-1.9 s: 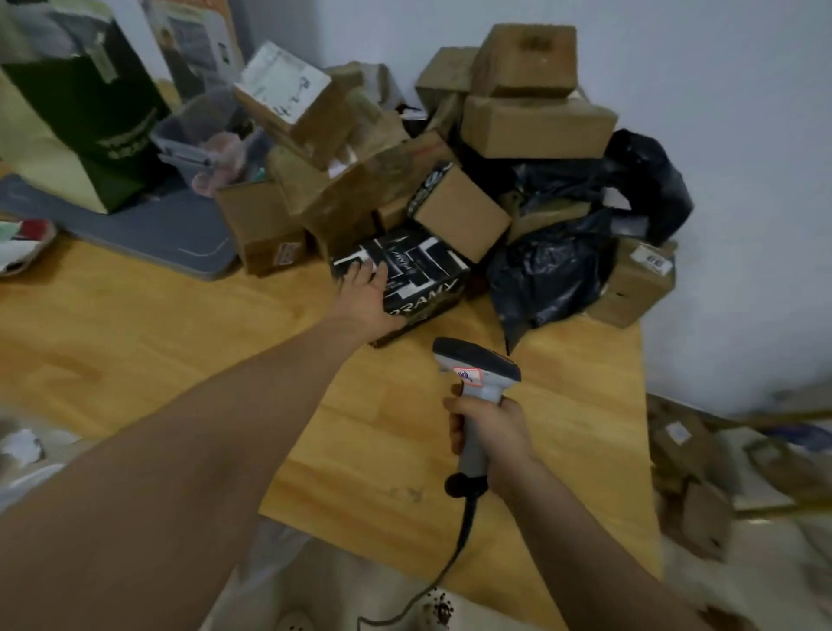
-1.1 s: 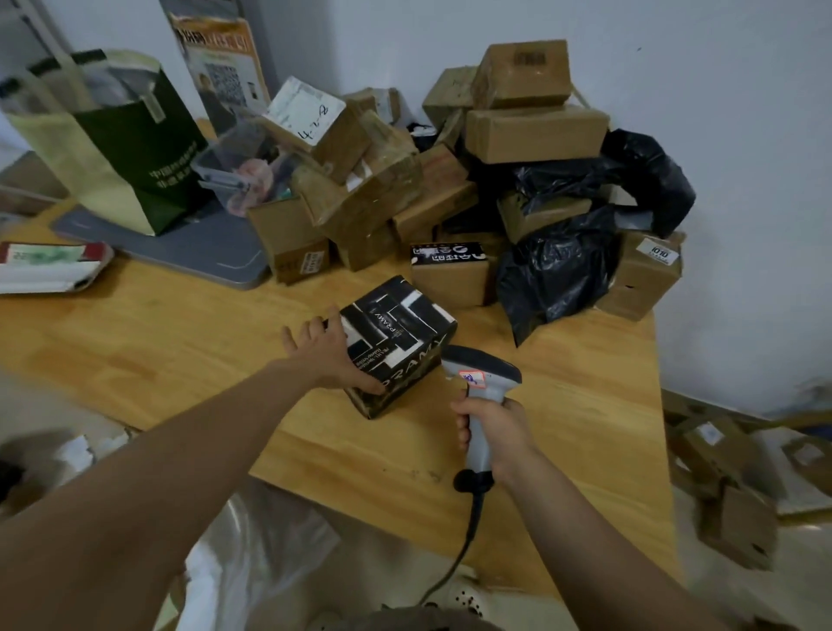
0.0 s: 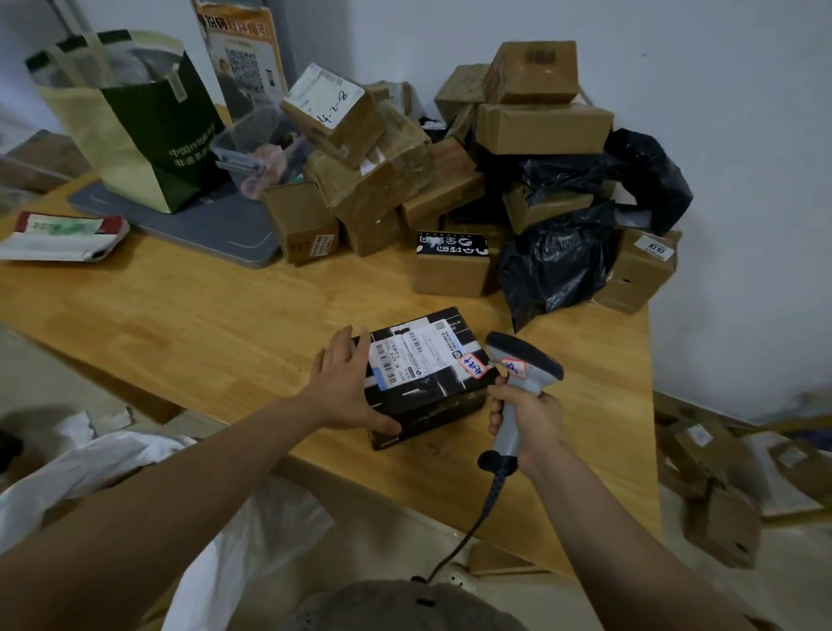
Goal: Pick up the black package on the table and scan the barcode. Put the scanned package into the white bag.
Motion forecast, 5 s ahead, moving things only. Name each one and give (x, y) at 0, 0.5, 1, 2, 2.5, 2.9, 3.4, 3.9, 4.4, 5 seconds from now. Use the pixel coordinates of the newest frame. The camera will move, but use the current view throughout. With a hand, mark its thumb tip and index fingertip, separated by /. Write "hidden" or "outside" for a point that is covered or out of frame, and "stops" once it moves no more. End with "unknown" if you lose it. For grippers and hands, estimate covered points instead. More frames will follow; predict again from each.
gray handheld barcode scanner: (520, 385) (483, 363) (400, 354) (358, 361) (297, 377) (184, 442) (171, 464) (226, 415) (431, 331) (521, 327)
black box with white pattern: (424, 373) (393, 351) (323, 316) (295, 322) (183, 380) (74, 554) (108, 617) (73, 600) stops
left hand: (400, 426)/(365, 323) (348, 395)/(365, 287) (241, 340)/(327, 253) (211, 357)/(294, 260) (119, 450)/(103, 346) (22, 569)/outside (4, 596)/(52, 615) (154, 447)/(129, 441) (369, 328)/(347, 289) (440, 290)/(444, 226)
right hand: (486, 393)/(491, 393) (458, 389)/(469, 391) (400, 388)/(413, 384) (372, 389)/(378, 384) (290, 415)/(295, 385) (187, 484)/(190, 468) (166, 499)/(169, 498) (210, 445)/(216, 447) (407, 351)/(411, 354) (492, 336)/(498, 338)

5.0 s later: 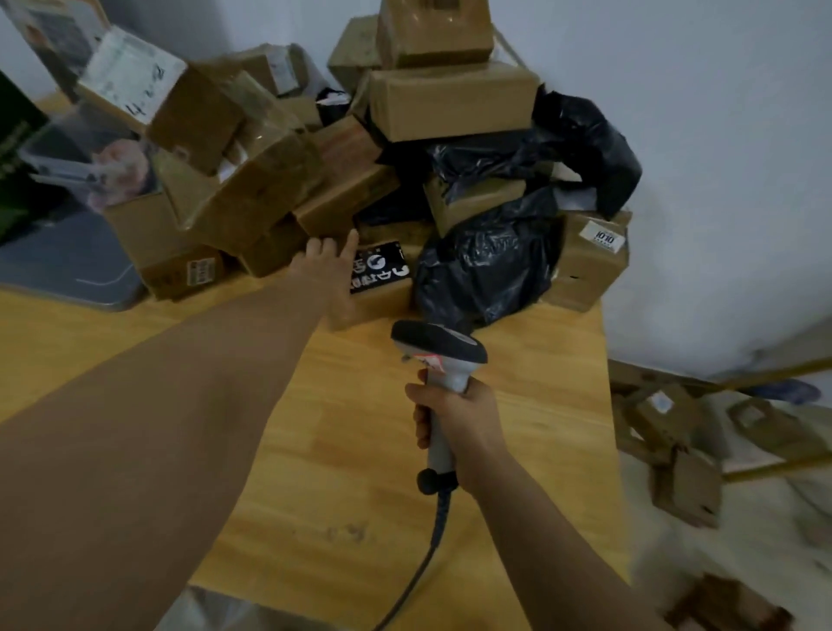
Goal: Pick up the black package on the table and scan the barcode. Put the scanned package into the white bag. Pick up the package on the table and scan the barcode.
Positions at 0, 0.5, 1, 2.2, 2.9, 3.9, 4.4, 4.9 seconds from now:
gray handheld barcode scanner: (445, 373) (455, 446) (354, 465) (72, 531) outside (111, 361) (263, 190) (274, 230)
small cardboard box with black printed tape: (370, 282) (357, 416) (298, 410) (90, 444) outside hidden hidden hidden
cardboard box with handwritten white label: (159, 99) (159, 99) (159, 99) (159, 99) (159, 99) (159, 99) (169, 90) (72, 104)
left hand: (353, 316)/(350, 233) (313, 501)/(306, 382) (218, 467)/(271, 362) outside/(2, 401) outside (27, 358)/(1, 318) (151, 15)/(30, 86) (128, 132)/outside
right hand: (409, 390)/(416, 393) (417, 464)/(425, 474) (339, 514)/(351, 515) (95, 581)/(104, 537) outside (83, 389)/(84, 399) (230, 216)/(234, 220) (233, 255)/(239, 260)

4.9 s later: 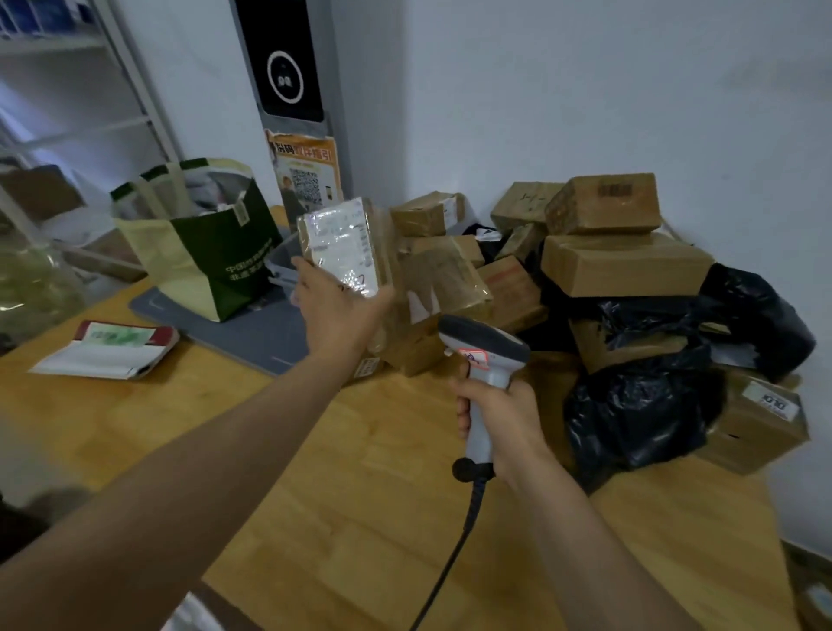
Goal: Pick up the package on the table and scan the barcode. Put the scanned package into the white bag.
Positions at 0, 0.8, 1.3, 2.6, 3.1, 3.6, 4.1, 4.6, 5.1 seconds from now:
gray handheld barcode scanner: (486, 370) (375, 518) (345, 508) (186, 582) outside (191, 621) (431, 504) (534, 485) (536, 536)
cardboard box with handwritten white label: (346, 254) (334, 499) (308, 471) (163, 533) outside outside stops
large tape-wrapped cardboard box: (439, 284) (439, 284) (439, 284) (439, 284) (439, 284) (439, 284) (439, 284) (444, 421) (431, 495)
left hand: (396, 285)/(304, 254) (286, 513)/(277, 508) (256, 545)/(233, 511) (70, 622)/(78, 622) outside outside (375, 457)/(347, 391) (396, 459)/(420, 368) (401, 541)/(367, 436)
right hand: (449, 384)/(455, 389) (338, 537)/(355, 536) (305, 530)/(321, 530) (148, 626)/(165, 627) outside outside (402, 526)/(409, 542) (498, 492)/(508, 506) (501, 537)/(514, 546)

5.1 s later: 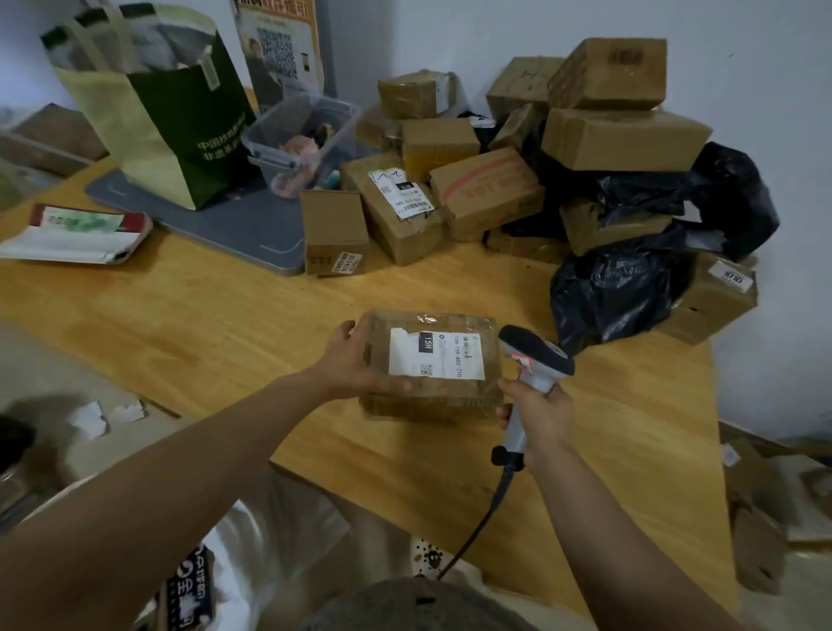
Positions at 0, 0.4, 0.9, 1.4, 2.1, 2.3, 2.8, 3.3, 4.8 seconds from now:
gray handheld barcode scanner: (530, 379) (512, 396) (469, 361) (372, 367) (299, 372) (281, 376) (196, 463) (227, 495) (72, 547)
large tape-wrapped cardboard box: (430, 363) (429, 365) (383, 367) (307, 341) (259, 349) (249, 353) (59, 554) (77, 625) (98, 518)
large white woven bag: (221, 553) (221, 553) (221, 553) (221, 553) (221, 553) (221, 553) (221, 553) (221, 553) (8, 625)
left hand: (411, 389)/(372, 308) (417, 348)/(396, 296) (350, 371)/(342, 370) (261, 378)/(213, 342) (208, 395)/(144, 371) (193, 400)/(129, 380) outside outside outside
right hand: (499, 382)/(511, 387) (476, 394)/(487, 393) (435, 367)/(437, 354) (334, 380)/(347, 395) (259, 403)/(275, 400) (243, 409)/(259, 404) (179, 519)/(183, 509) (210, 536)/(236, 516) (93, 552)/(98, 534)

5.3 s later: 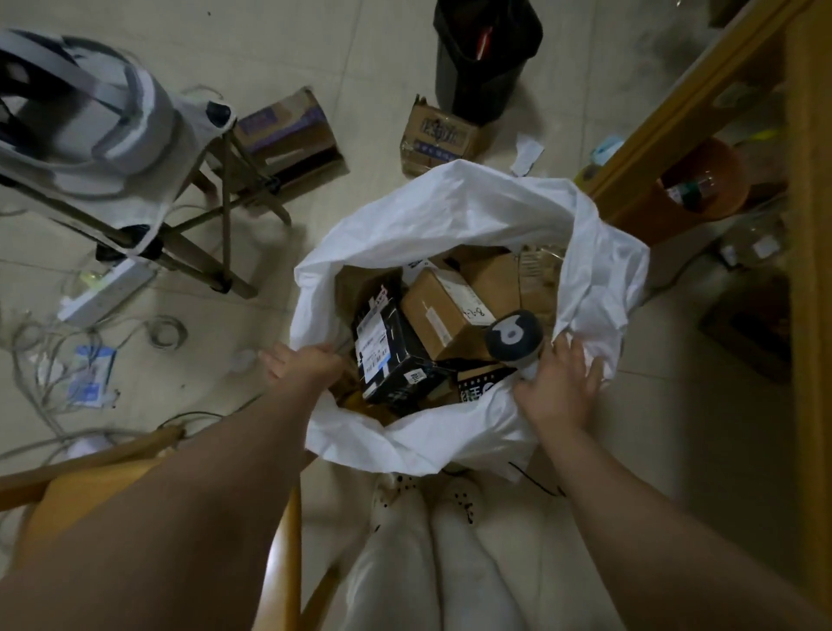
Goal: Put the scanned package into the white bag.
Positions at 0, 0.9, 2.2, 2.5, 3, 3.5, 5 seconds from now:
gray handheld barcode scanner: (516, 342) outside (813, 175) outside (825, 284) (607, 339) (599, 510)
large white woven bag: (462, 323) hidden outside hidden (760, 195) (674, 242) (719, 306)
left hand: (345, 355)/(327, 343) (442, 238)/(424, 210) (479, 112)/(461, 153) (538, 55)/(506, 118) (450, 188)/(433, 180) (422, 212)/(410, 223) (473, 191)/(465, 205)
right hand: (521, 372)/(550, 331) outside (744, 230)/(772, 219) outside (787, 333)/(813, 329) (626, 385)/(629, 371) (602, 595)/(570, 530)

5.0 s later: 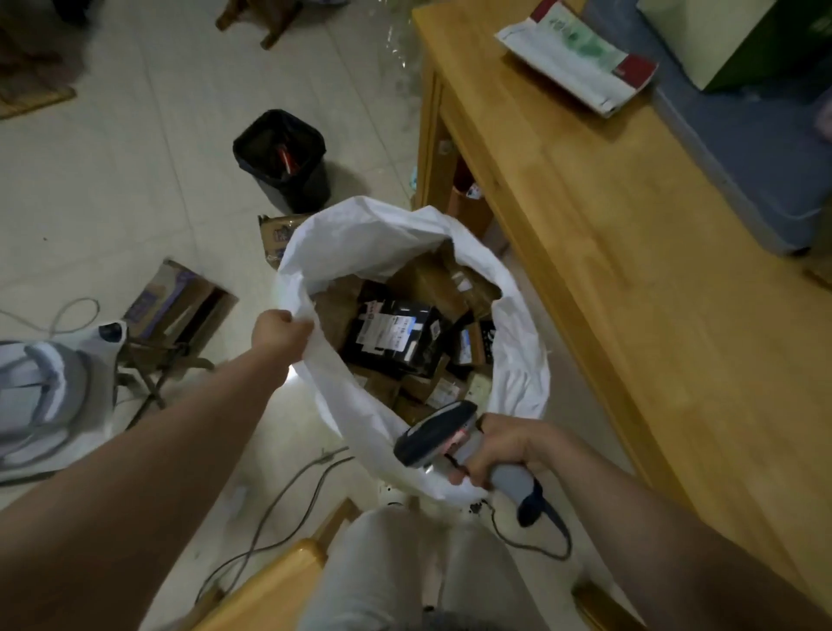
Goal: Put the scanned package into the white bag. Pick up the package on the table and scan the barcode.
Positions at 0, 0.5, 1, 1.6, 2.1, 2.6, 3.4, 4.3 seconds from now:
gray handheld barcode scanner: (460, 449) (458, 478) (474, 404) (510, 359) (512, 356) (517, 379) outside outside
large white woven bag: (413, 345) (386, 368) (396, 354) (409, 333) (408, 332) (404, 335) (476, 360) hidden
left hand: (307, 322)/(307, 333) (290, 373)/(293, 367) (280, 342)/(282, 340) (290, 351)/(290, 341) (293, 355)/(296, 342) (308, 349)/(252, 341) (803, 283)/(764, 210) outside
right hand: (474, 490)/(455, 468) (467, 516)/(463, 494) (466, 439)/(477, 429) (498, 396)/(507, 394) (505, 398)/(510, 388) (511, 415)/(518, 406) outside outside

